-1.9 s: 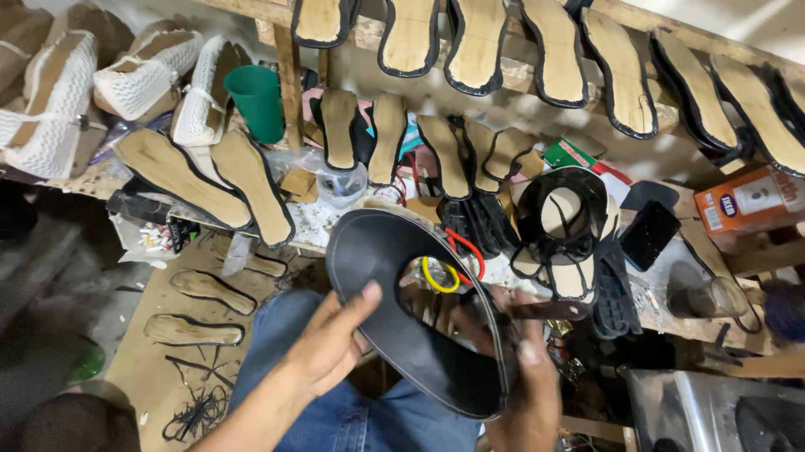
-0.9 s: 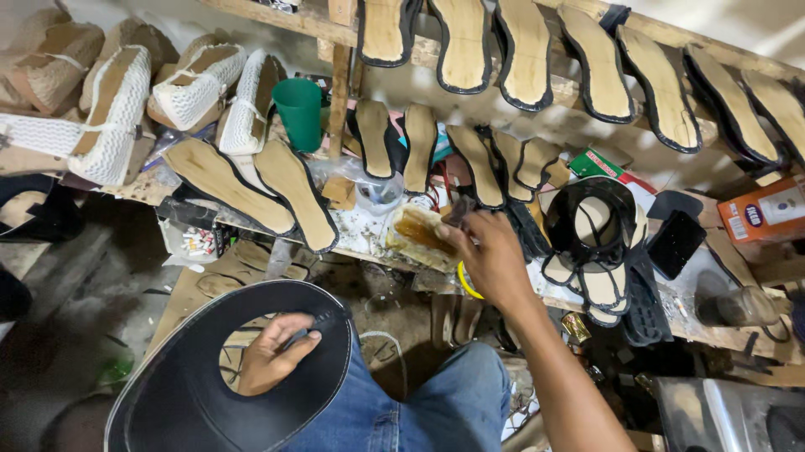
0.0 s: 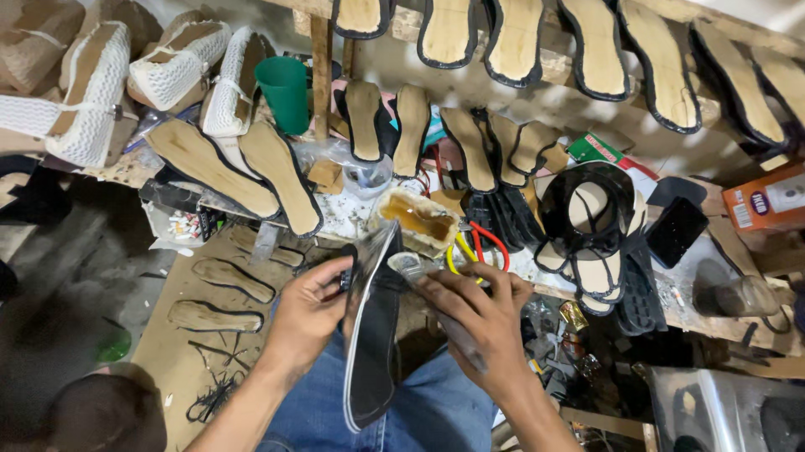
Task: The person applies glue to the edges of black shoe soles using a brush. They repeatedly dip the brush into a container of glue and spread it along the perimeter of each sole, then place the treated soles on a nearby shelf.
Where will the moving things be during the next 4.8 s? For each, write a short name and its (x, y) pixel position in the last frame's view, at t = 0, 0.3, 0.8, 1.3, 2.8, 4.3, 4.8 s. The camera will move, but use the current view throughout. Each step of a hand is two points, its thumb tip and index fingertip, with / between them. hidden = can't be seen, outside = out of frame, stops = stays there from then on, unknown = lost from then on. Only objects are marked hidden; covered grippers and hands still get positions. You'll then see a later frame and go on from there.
glue brush: (440, 308) (442, 307) (425, 307) (441, 205) (454, 271) (466, 266) (450, 260)
black shoe upper with white trim: (371, 326) (350, 348) (326, 357) (322, 343) (347, 327) (325, 279) (344, 303)
left hand: (357, 296)/(358, 262) (351, 287)/(353, 261) (345, 280)/(345, 254) (342, 276)/(323, 234) (371, 289)/(354, 259) (353, 279)/(351, 268) (366, 305)/(363, 287)
right hand: (432, 310)/(424, 284) (418, 314)/(433, 314) (417, 323)/(414, 305) (432, 217)/(445, 219) (435, 278)/(434, 264) (452, 268)/(454, 258) (435, 264)/(427, 247)

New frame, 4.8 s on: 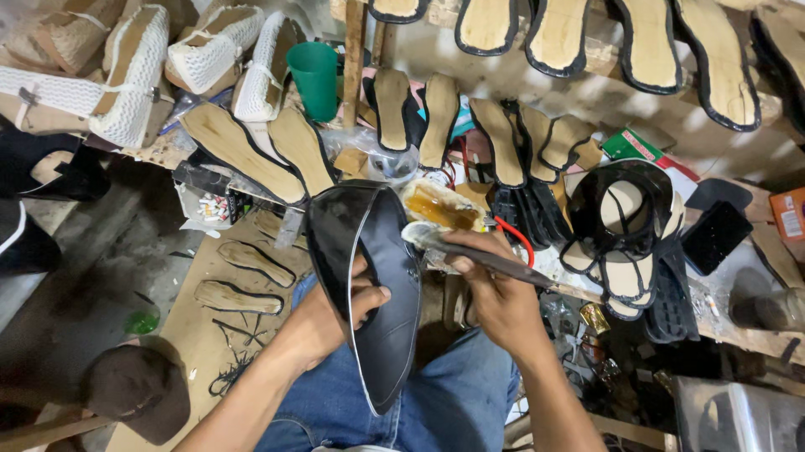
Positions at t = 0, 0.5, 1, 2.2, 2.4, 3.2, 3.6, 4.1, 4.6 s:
glue brush: (475, 255) (477, 276) (470, 278) (521, 217) (502, 227) (491, 239) (479, 262) (490, 265) (459, 201)
black shoe upper with white trim: (365, 291) (346, 272) (326, 263) (305, 275) (303, 304) (311, 301) (295, 300) (295, 303) (322, 308)
left hand: (387, 295)/(385, 277) (371, 275)/(376, 243) (360, 260)/(360, 243) (353, 284)/(353, 266) (351, 270)/(347, 257) (364, 284)/(351, 303) (353, 265)/(357, 283) (339, 253)/(331, 290) (360, 284)/(353, 295)
right hand: (460, 258)/(452, 240) (461, 283)/(451, 276) (459, 284)/(462, 264) (481, 249)/(528, 199) (499, 236)/(502, 214) (475, 243)/(471, 240) (460, 271)/(458, 257) (469, 270)/(464, 271) (452, 211)/(465, 211)

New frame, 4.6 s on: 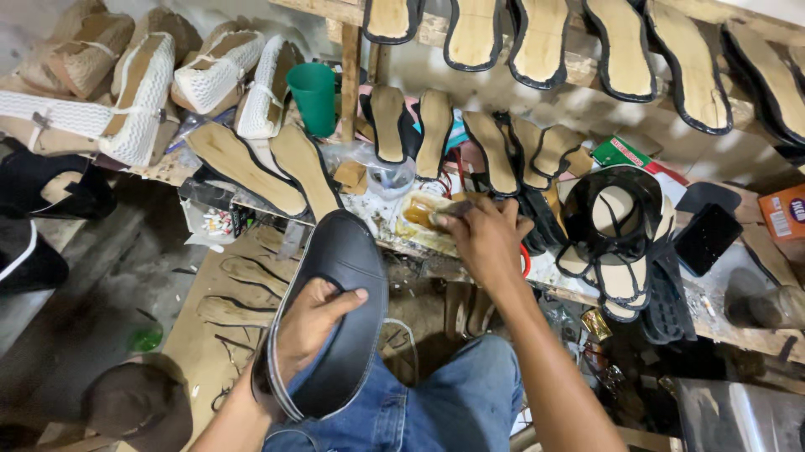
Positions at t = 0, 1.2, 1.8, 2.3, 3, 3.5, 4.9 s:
glue brush: (455, 208) (452, 298) (438, 337) (459, 302) (475, 263) (439, 314) (420, 281)
black shoe upper with white trim: (324, 316) (348, 281) (343, 280) (342, 271) (300, 280) (312, 265) (312, 246)
left hand: (361, 292)/(355, 303) (363, 238)/(354, 272) (361, 236)/(364, 240) (361, 251)/(349, 277) (354, 264)/(339, 284) (346, 261)/(330, 281) (345, 255)/(323, 234)
right hand: (448, 218)/(461, 218) (440, 309)/(442, 292) (423, 341)/(426, 328) (447, 307)/(445, 302) (463, 267)/(458, 265) (427, 322)/(424, 302) (374, 338)/(456, 255)

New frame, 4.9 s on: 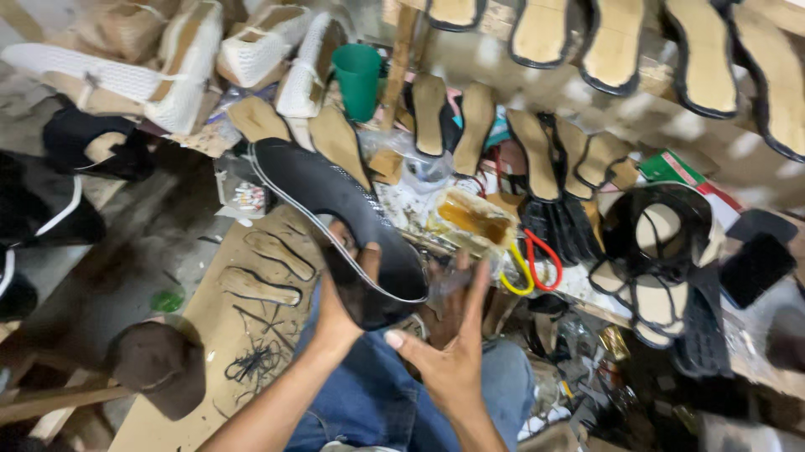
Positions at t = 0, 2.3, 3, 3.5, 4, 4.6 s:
glue brush: (450, 281) (698, 234) (777, 343) (710, 303) (587, 283) (450, 260)
black shoe upper with white trim: (657, 229) (657, 229) (646, 255) (608, 256) (460, 388) (336, 317)
left hand: (375, 246)/(354, 221) (126, 208)/(118, 204) (610, 282)/(570, 259) (558, 298)/(580, 318) (430, 339)/(435, 327) (385, 297)/(386, 286)
right hand: (397, 334)/(490, 259) (613, 250)/(720, 223) (690, 339)/outside (632, 317)/(727, 326) (693, 288)/(718, 283) (425, 313)/(477, 258)

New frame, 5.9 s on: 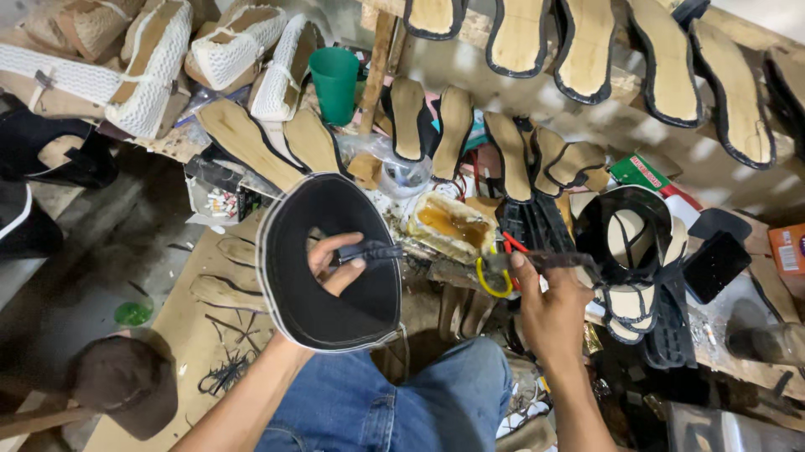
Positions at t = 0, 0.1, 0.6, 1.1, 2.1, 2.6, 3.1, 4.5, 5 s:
glue brush: (538, 261) (541, 265) (492, 317) (485, 307) (494, 266) (490, 282) (473, 283) (452, 286) (471, 266)
black shoe upper with white trim: (330, 262) (342, 300) (404, 331) (377, 342) (389, 339) (375, 334) (371, 321) (364, 279) (372, 314)
left hand: (364, 268)/(361, 240) (369, 275)/(365, 238) (382, 286)/(391, 251) (374, 277)/(387, 249) (392, 287)/(395, 254) (381, 269)/(373, 236) (351, 245)/(348, 220) (377, 256)/(350, 243) (400, 322)/(397, 306)
right hand: (520, 260)/(523, 262) (519, 266)/(519, 272) (465, 303)/(474, 279) (460, 310)/(465, 294) (479, 272)/(478, 260) (465, 287)/(465, 275) (456, 290)/(459, 285) (417, 313)/(458, 259) (461, 274)/(452, 260)

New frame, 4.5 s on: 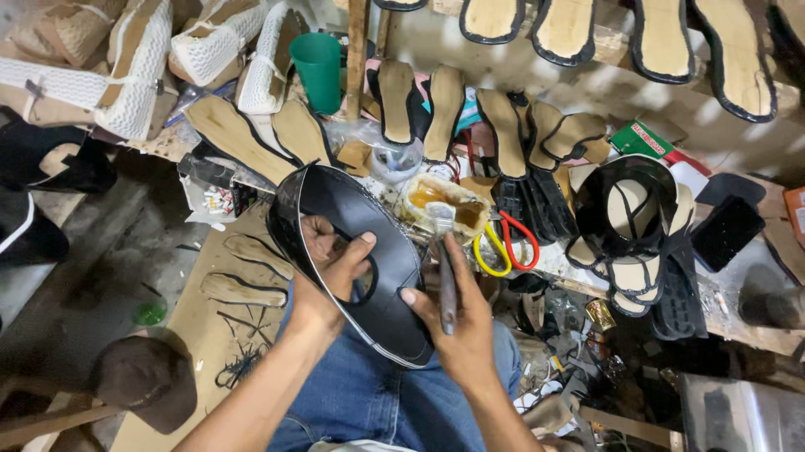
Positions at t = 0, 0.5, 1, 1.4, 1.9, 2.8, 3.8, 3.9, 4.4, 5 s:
glue brush: (445, 266) (462, 245) (474, 274) (466, 270) (492, 213) (475, 188) (486, 231) (477, 211) (473, 229) (466, 190)
black shoe upper with white trim: (352, 264) (365, 299) (336, 274) (312, 266) (311, 274) (308, 315) (292, 278) (325, 280) (330, 303) (323, 304)
left hand: (368, 241)/(341, 231) (395, 305)/(393, 290) (374, 271)/(379, 258) (356, 256)/(359, 240) (364, 288)/(356, 292) (336, 258)/(329, 289) (333, 231)/(325, 273) (348, 243)/(332, 279) (356, 266)/(362, 269) (363, 278)/(345, 301)
right hand: (411, 296)/(450, 239) (452, 254)/(443, 240) (461, 279)/(450, 272) (455, 270)/(447, 259) (464, 223)/(460, 222) (460, 193)/(475, 196) (466, 237)/(469, 232) (465, 221)/(474, 219) (452, 233)/(449, 215) (451, 200)/(469, 204)

